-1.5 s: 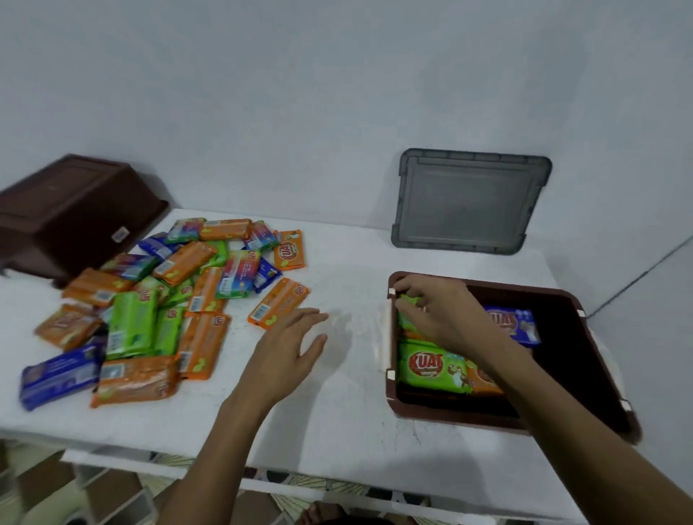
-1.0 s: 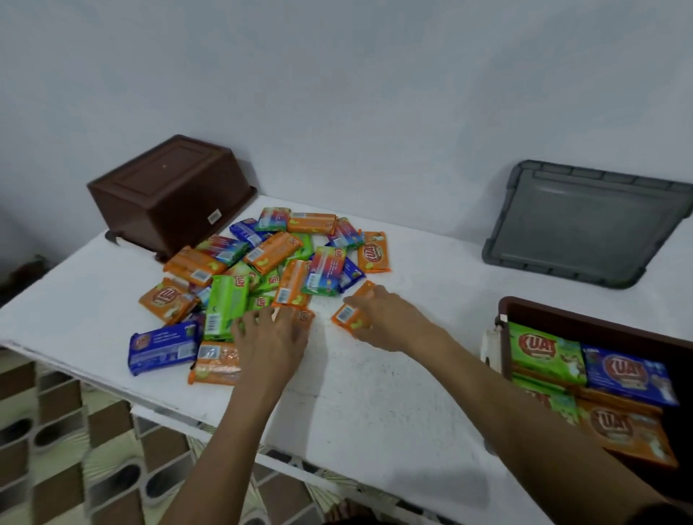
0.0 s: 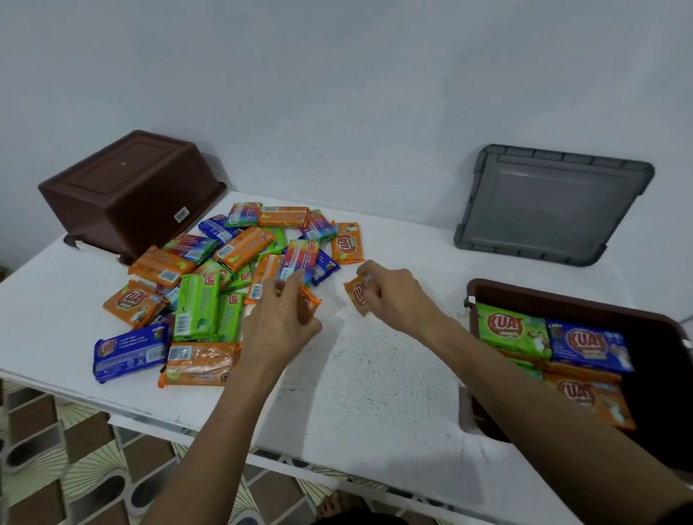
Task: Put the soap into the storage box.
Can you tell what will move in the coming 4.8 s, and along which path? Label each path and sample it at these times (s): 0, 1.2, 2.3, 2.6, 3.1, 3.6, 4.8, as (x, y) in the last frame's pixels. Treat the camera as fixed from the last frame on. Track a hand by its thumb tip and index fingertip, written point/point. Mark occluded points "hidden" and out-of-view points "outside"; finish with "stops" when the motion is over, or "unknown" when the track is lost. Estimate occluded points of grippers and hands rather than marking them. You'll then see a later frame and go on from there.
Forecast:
orange soap pack: (361, 293) (553, 383) (517, 381) stops
orange soap pack: (305, 302) (524, 303) (562, 319) (585, 339) (634, 396) (592, 396) (598, 393)
left hand: (320, 318)/(299, 269) (496, 317)/(479, 277) (534, 332)/(525, 285) (557, 354)/(548, 299) (508, 339)/(501, 318) (489, 337)/(485, 322) (342, 338)/(343, 319)
right hand: (364, 285)/(358, 270) (583, 408)/(558, 356) (599, 326)/(586, 297) (621, 356)/(601, 316) (670, 400)/(649, 365) (614, 404)/(608, 374) (442, 292)/(437, 276)

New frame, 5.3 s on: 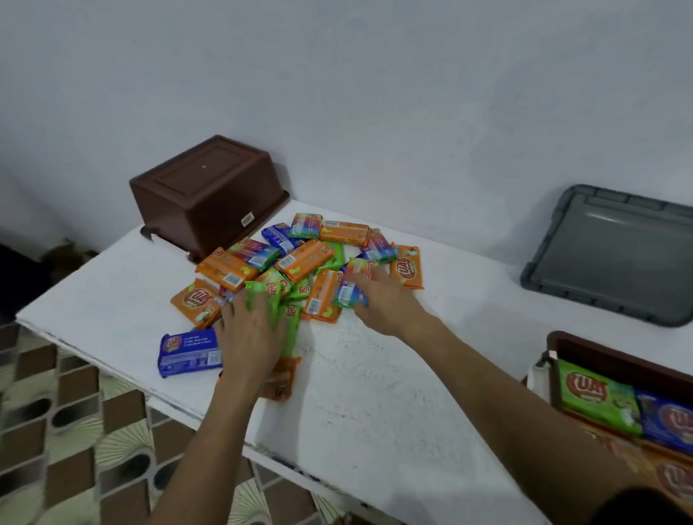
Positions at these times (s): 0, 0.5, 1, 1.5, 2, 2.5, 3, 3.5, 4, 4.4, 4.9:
rainbow soap pack: (355, 281) (359, 279) (434, 281) (615, 354) (624, 451) (598, 447) stops
green soap pack: (261, 298) (270, 288) (327, 285) (479, 306) (573, 352) (575, 356) (626, 379) outside outside (692, 482) outside
left hand: (287, 312)/(266, 296) (291, 308)/(263, 277) (339, 301)/(328, 255) (482, 327)/(467, 279) (576, 369)/(546, 325) (580, 376)/(553, 329) (638, 404)/(609, 348) (573, 380)/(572, 358) (562, 378)/(567, 360) (565, 379)/(569, 360) (579, 343)/(573, 325)
right hand: (358, 301)/(348, 271) (359, 302)/(340, 276) (447, 282)/(447, 257) (645, 385)/(650, 330) (669, 485)/(649, 426) (632, 473)/(617, 415) (673, 405)/(656, 363) outside outside outside outside

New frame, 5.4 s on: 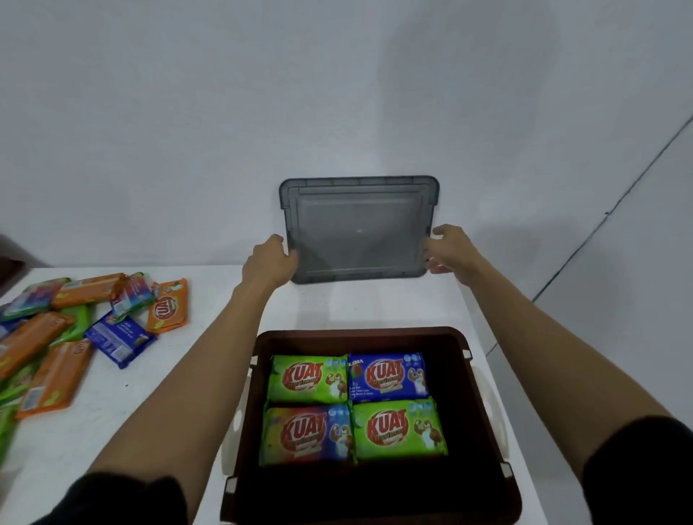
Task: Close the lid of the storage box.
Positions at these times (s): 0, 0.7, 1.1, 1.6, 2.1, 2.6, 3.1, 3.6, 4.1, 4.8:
gray box lid: (360, 228) (363, 244) (361, 305) (364, 362) (367, 398) (367, 397) (368, 397) (370, 369) (369, 287) (368, 253)
brown storage box: (366, 428) (366, 428) (366, 428) (366, 428) (366, 428) (366, 428) (366, 428) (369, 471) (368, 355) (367, 311)
left hand: (294, 250)/(280, 240) (265, 233)/(288, 246) (275, 296)/(269, 297) (264, 353)/(256, 326) (261, 397)/(249, 367) (256, 403)/(231, 388) (274, 409)/(253, 391) (294, 376)/(261, 350) (305, 278)/(287, 272) (314, 242)/(297, 233)
right hand: (425, 244)/(435, 231) (449, 230)/(435, 247) (445, 301)/(442, 289) (462, 353)/(454, 330) (473, 393)/(467, 365) (473, 396)/(479, 379) (470, 403)/(474, 367) (451, 376)/(469, 337) (433, 284)/(447, 265) (427, 245)/(441, 227)

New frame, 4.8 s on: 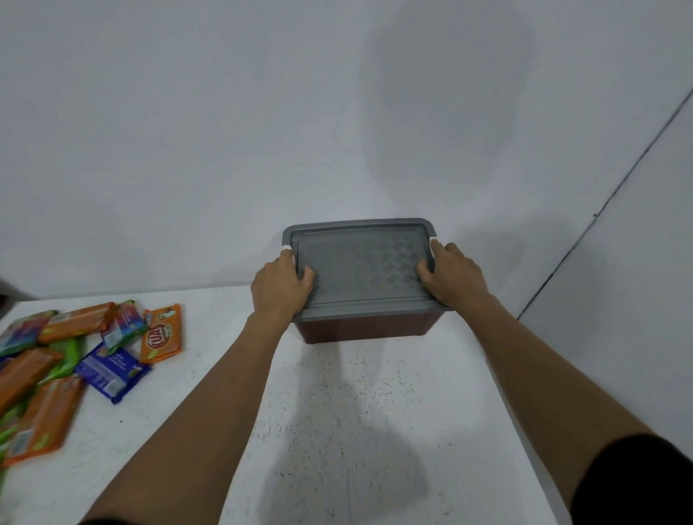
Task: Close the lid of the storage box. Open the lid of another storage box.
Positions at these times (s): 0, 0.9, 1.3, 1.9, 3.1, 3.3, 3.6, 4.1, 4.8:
gray box lid: (363, 266) (388, 247) stops
brown storage box: (366, 326) (418, 324) stops
brown storage box: (4, 304) (4, 304) (4, 304) outside outside outside (100, 390) (209, 512) hidden
gray box lid: hidden hidden hidden hidden hidden outside outside (145, 461) (221, 509)
left hand: (308, 261)/(290, 252) (144, 300)/(141, 299) outside outside outside outside outside (50, 430)/(35, 450) (89, 455)/(116, 476)
right hand: (423, 258)/(435, 239) (236, 258)/(256, 250) (39, 266)/(68, 247) outside outside (20, 218)/outside (104, 274)/(123, 290) (255, 397)/(276, 365) (371, 438)/(360, 422)

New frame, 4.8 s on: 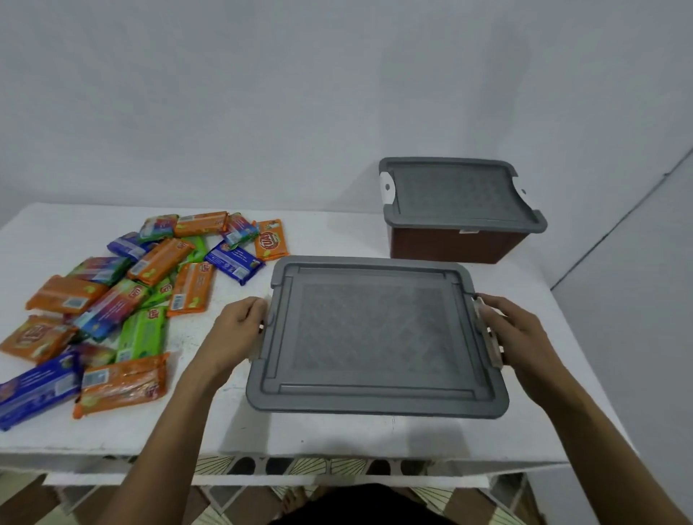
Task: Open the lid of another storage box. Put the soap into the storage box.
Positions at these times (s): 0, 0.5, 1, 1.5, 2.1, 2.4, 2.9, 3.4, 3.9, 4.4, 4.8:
brown storage box: hidden hidden (370, 348) (370, 348) (370, 348) (370, 348) (370, 348) (368, 366) (388, 363) stops
gray box lid: (375, 333) (374, 334) (386, 275) (395, 189) (395, 197) (391, 224) (404, 223) stops
left hand: (261, 298)/(275, 319) (274, 297)/(265, 307) (272, 252)/(272, 264) (283, 167)/(286, 164) (325, 192)/(316, 178) (331, 221)/(317, 212) (312, 249)/(303, 236) (284, 274)/(291, 264) (251, 283)/(258, 278) (202, 236)/(202, 231) (202, 227)/(200, 211)
right hand: (485, 302)/(468, 297) (474, 316)/(475, 323) (501, 258)/(498, 265) (514, 182)/(508, 184) (476, 210)/(481, 180) (462, 236)/(467, 215) (457, 261)/(461, 250) (443, 295)/(443, 271) (383, 259)/(391, 246) (267, 224)/(276, 219) (252, 236)/(264, 222)

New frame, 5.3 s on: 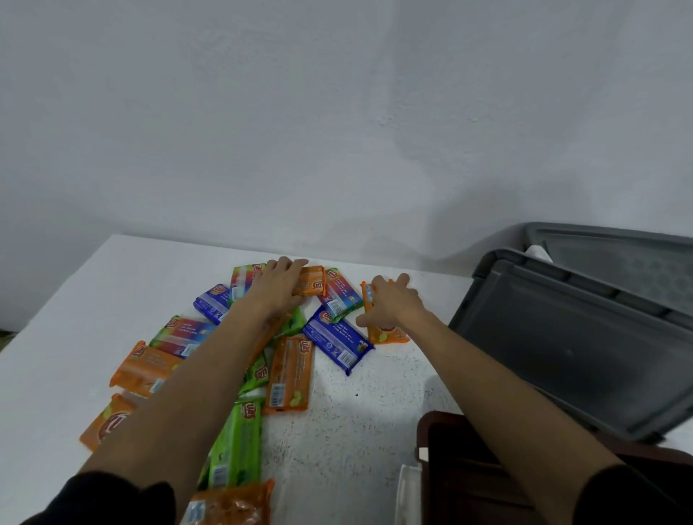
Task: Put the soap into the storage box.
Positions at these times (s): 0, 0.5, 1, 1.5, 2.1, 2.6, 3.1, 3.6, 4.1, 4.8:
orange soap pack: (383, 315) (388, 313) (504, 365) (577, 513) (484, 509) (486, 516) outside stops
orange soap pack: (306, 281) (304, 268) (362, 314) (432, 385) (444, 419) (446, 424) (494, 454) (579, 507) (577, 516) (550, 507)
left hand: (306, 296)/(305, 258) (322, 294)/(303, 248) (358, 323)/(335, 283) (422, 409)/(403, 360) (432, 446)/(413, 392) (435, 449)/(420, 392) (478, 475)/(470, 410) (458, 459)/(460, 415) (431, 446)/(452, 416) (431, 444)/(451, 415)
right hand: (356, 319)/(376, 279) (387, 298)/(397, 288) (521, 344)/(510, 331) (599, 508)/(578, 450) (505, 504)/(489, 472) (507, 510)/(486, 465) (552, 488)/(538, 411) outside/(617, 467) outside/(594, 466) (584, 524)/(575, 497)

